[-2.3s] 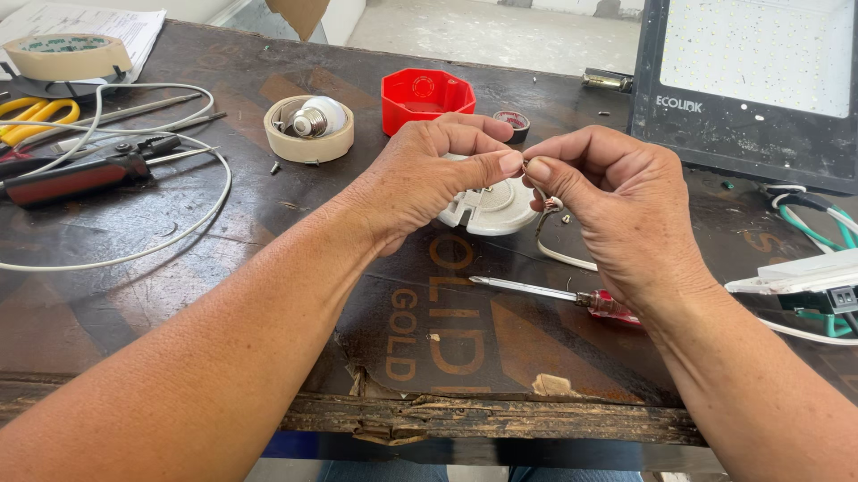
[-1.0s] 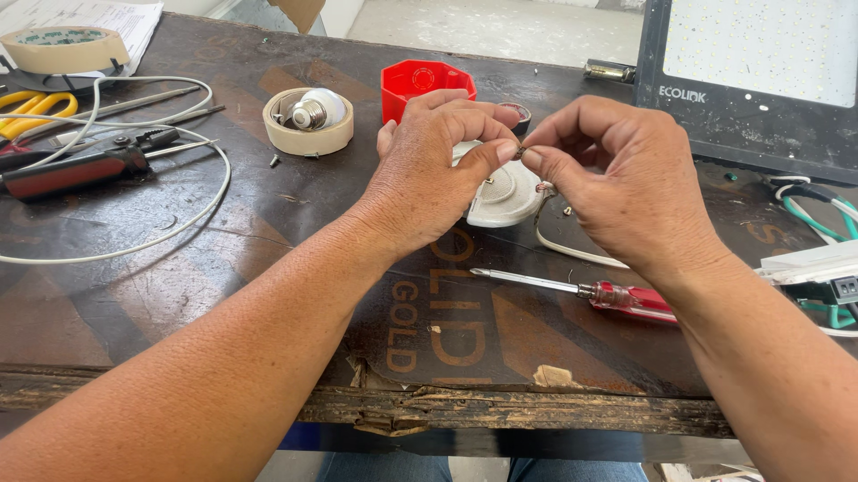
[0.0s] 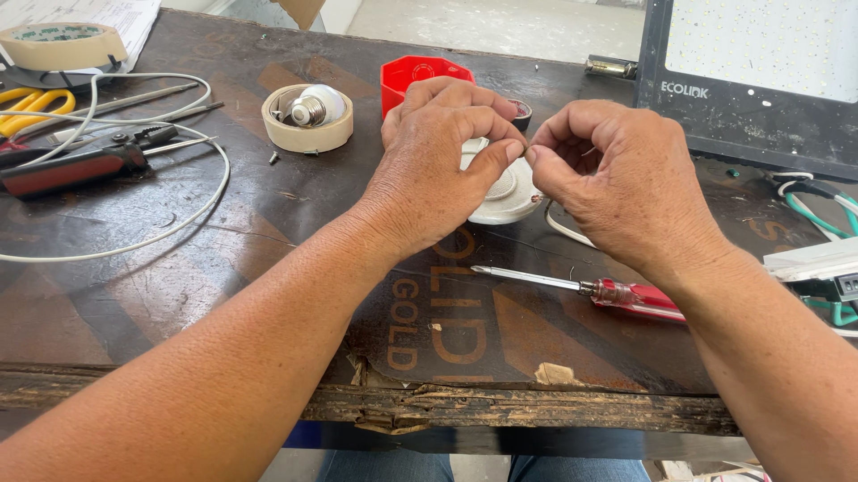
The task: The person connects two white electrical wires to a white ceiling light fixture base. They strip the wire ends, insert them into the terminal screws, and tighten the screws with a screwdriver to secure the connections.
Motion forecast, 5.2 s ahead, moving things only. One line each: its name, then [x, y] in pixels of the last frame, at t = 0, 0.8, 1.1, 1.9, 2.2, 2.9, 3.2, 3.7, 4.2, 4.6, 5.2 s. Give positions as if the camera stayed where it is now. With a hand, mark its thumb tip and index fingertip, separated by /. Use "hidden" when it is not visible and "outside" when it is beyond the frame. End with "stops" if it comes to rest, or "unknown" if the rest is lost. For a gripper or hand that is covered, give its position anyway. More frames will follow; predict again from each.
white electrical wire: [552, 222] [553, 249] [558, 242] [564, 228] [559, 237] [551, 244] [551, 243] [555, 241] [581, 225] [561, 227] [553, 245]
small metal screw: hidden [533, 157] [537, 151] [537, 153] [543, 155] [544, 157] [545, 157] [545, 158] [564, 159] [579, 159] [602, 160]
left hand: [517, 151]/[515, 151] [524, 167]/[519, 155] [532, 171]/[518, 152] [529, 161]/[511, 153] [534, 165]/[527, 153] [526, 184]/[546, 166] [531, 179]/[532, 173] [537, 156]/[528, 145] [618, 118]/[612, 132] [636, 157]/[635, 153] [605, 153]/[597, 164]
right hand: [533, 154]/[539, 160] [554, 164]/[543, 178] [551, 164]/[551, 169] [541, 167]/[547, 166] [559, 151]/[548, 172] [554, 177]/[539, 177] [550, 177]/[545, 184] [562, 160]/[549, 166] [632, 106]/[636, 107] [665, 144]/[658, 153] [628, 131]/[597, 105]

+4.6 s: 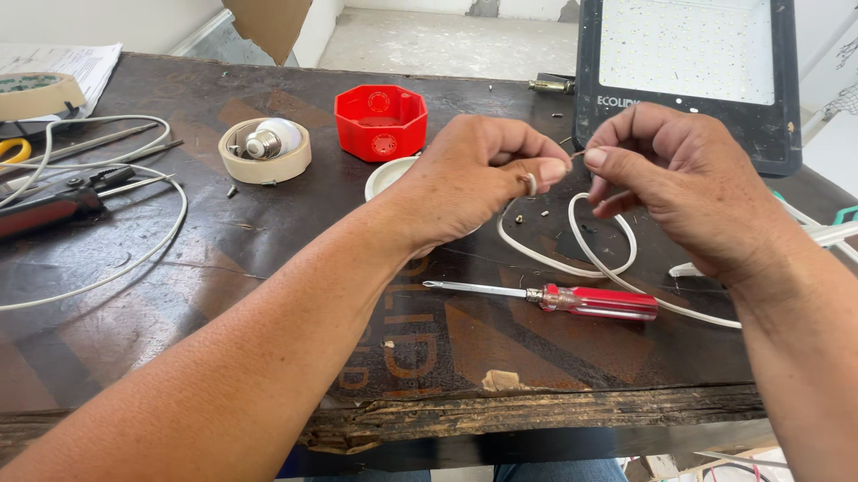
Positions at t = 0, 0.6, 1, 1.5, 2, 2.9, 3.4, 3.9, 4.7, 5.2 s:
white electrical wire: [507, 238] [498, 257] [500, 255] [501, 262] [500, 249] [517, 257] [510, 252] [516, 256] [508, 264] [503, 273]
small metal screw: [514, 175] [534, 174] hidden hidden hidden hidden [568, 140] [549, 146] [519, 155] [509, 159]
left hand: [564, 170]/[567, 165] [533, 168]/[533, 178] [524, 147]/[522, 168] [521, 160]/[523, 175] [522, 151]/[529, 151] [564, 150]/[570, 163] [558, 144]/[558, 159] [548, 136]/[554, 155] [508, 152]/[517, 183] [514, 144]/[507, 189]
right hand: [593, 155]/[590, 163] [554, 146]/[529, 122] [539, 159]/[535, 142] [542, 157]/[539, 152] [562, 132]/[550, 127] [577, 142]/[570, 145] [585, 132]/[571, 131] [566, 146]/[569, 143] [530, 175]/[529, 179] [527, 181]/[533, 178]

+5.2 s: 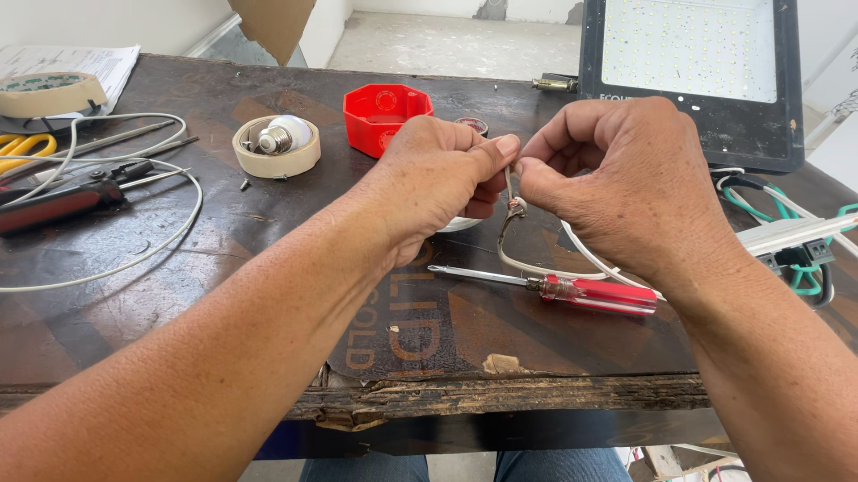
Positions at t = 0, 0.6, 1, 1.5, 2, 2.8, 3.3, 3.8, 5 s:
white electrical wire: [505, 260] [507, 267] [497, 255] [498, 257] [507, 256] [506, 249] [530, 264] [552, 291] [503, 204]
small metal screw: [512, 152] [502, 156] [496, 158] hidden hidden [501, 149] [543, 149] hidden hidden
left hand: [516, 138]/[509, 181] [514, 157]/[501, 184] [493, 147]/[487, 180] [498, 151]/[490, 187] [510, 167]/[492, 172] [492, 151]/[490, 148] [524, 150]/[519, 153] [542, 146]/[540, 136] [482, 145]/[482, 141]
right hand: [528, 172]/[534, 170] [529, 162]/[533, 165] [489, 180]/[513, 135] [516, 167]/[505, 165] [518, 177]/[519, 182] [509, 150]/[513, 138] [552, 147]/[557, 141] [599, 145]/[577, 171] [489, 158]/[500, 147]

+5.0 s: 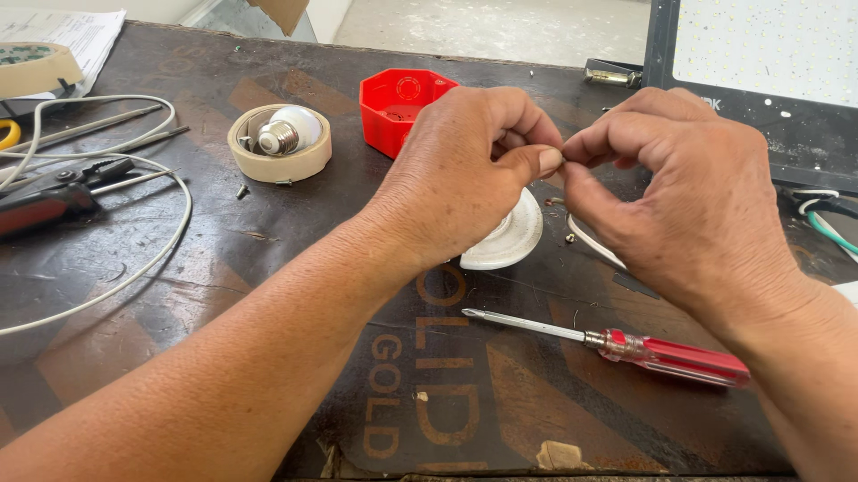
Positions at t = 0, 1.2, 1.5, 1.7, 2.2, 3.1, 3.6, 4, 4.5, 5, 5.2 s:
white electrical wire: [576, 232] [590, 239] [576, 234] [580, 234] [580, 249] [583, 232] [593, 265] [589, 249] [579, 243] stops
small metal screw: hidden [556, 180] hidden hidden hidden [580, 144] [581, 145] [582, 146] [575, 151] [579, 155] [582, 157]
left hand: [555, 156]/[553, 150] [548, 176]/[547, 180] [560, 166]/[557, 170] [556, 166]/[556, 171] [586, 160]/[577, 165] [576, 149]/[573, 142] [583, 166]/[583, 158] [576, 150]/[571, 145] [570, 149]/[566, 146] [570, 152]/[572, 148] [573, 151]/[573, 151]
right hand: [563, 173]/[578, 159] [566, 199]/[574, 172] [571, 185]/[578, 170] [574, 177]/[582, 171] [604, 160]/[602, 175] [589, 148]/[587, 156] [610, 151]/[617, 167] [629, 118]/[628, 114] [585, 163]/[591, 149] [583, 170]/[580, 155] [586, 172]/[578, 161]

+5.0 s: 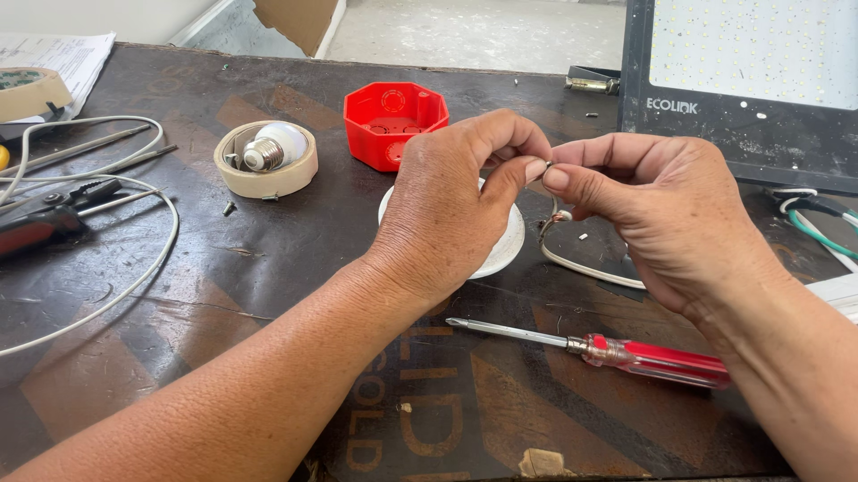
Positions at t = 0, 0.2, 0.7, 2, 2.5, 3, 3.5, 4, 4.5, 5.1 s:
white electrical wire: [548, 256] [547, 257] [551, 246] [544, 242] [536, 256] [545, 264] [487, 237] [528, 252] [569, 265] [520, 259]
round white light fixture base: [496, 241] [496, 241] [496, 241] [455, 220] [448, 221] [453, 224] [463, 225] [486, 218] stops
small metal screw: [548, 165] [550, 167] hidden [501, 179] [464, 190] [456, 193] [461, 206] [496, 216] [510, 198] [493, 216]
left hand: [538, 163]/[540, 158] [540, 162]/[540, 162] [549, 155]/[541, 153] [455, 164]/[439, 166] [458, 162]/[454, 157] [454, 181]/[446, 179] [457, 182]/[445, 197] [482, 167]/[481, 150] [478, 163]/[490, 144] [485, 163]/[495, 155]
right hand: [553, 180]/[551, 165] [556, 182]/[549, 171] [553, 167]/[560, 158] [512, 186]/[512, 184] [466, 190]/[476, 197] [457, 195]/[470, 202] [470, 207]/[473, 198] [508, 219]/[512, 215] [523, 204]/[521, 196] [505, 221]/[506, 218]

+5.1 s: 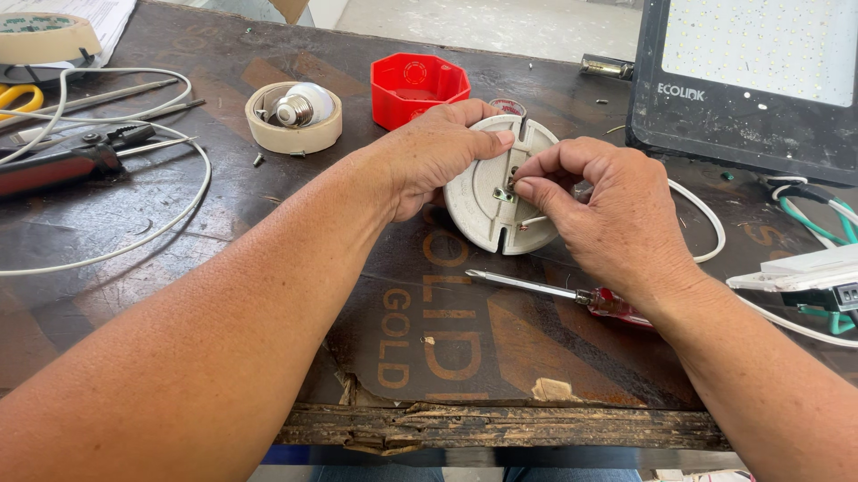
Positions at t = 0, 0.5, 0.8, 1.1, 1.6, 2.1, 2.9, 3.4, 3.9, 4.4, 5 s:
white electrical wire: [536, 221] [548, 220] [585, 235] [584, 237] [585, 233] [537, 235] [603, 235] [603, 235] [603, 235] [592, 238] [592, 253]
round white light fixture base: [508, 186] [515, 185] [522, 182] [526, 179] [518, 188] [518, 191] [513, 189] [493, 173] [519, 159] stops
red-handled screwdriver: [591, 299] [591, 299] [591, 299] [591, 299] [591, 299] [591, 299] [591, 299] [623, 291] [801, 162] [610, 148] [584, 161]
small metal screw: [512, 182] [519, 185] [526, 186] [533, 187] [523, 188] [523, 190] hidden hidden hidden hidden hidden
left hand: [507, 134]/[514, 130] [517, 132]/[525, 122] [532, 133]/[539, 118] [545, 133]/[546, 120] [524, 133]/[530, 129] [517, 138]/[529, 125] [506, 136]/[512, 144] [493, 116]/[492, 131] [546, 198]/[567, 153] [569, 196]/[558, 186] [561, 190]/[548, 188]
right hand: [523, 187]/[524, 185] [535, 190]/[539, 185] [544, 190]/[551, 184] [550, 193]/[555, 183] [538, 188]/[541, 175] [539, 201]/[536, 184] [581, 159]/[582, 160] [640, 322]/[652, 294] [746, 207]/[760, 187] [593, 176]/[583, 174] [567, 199]/[569, 202]

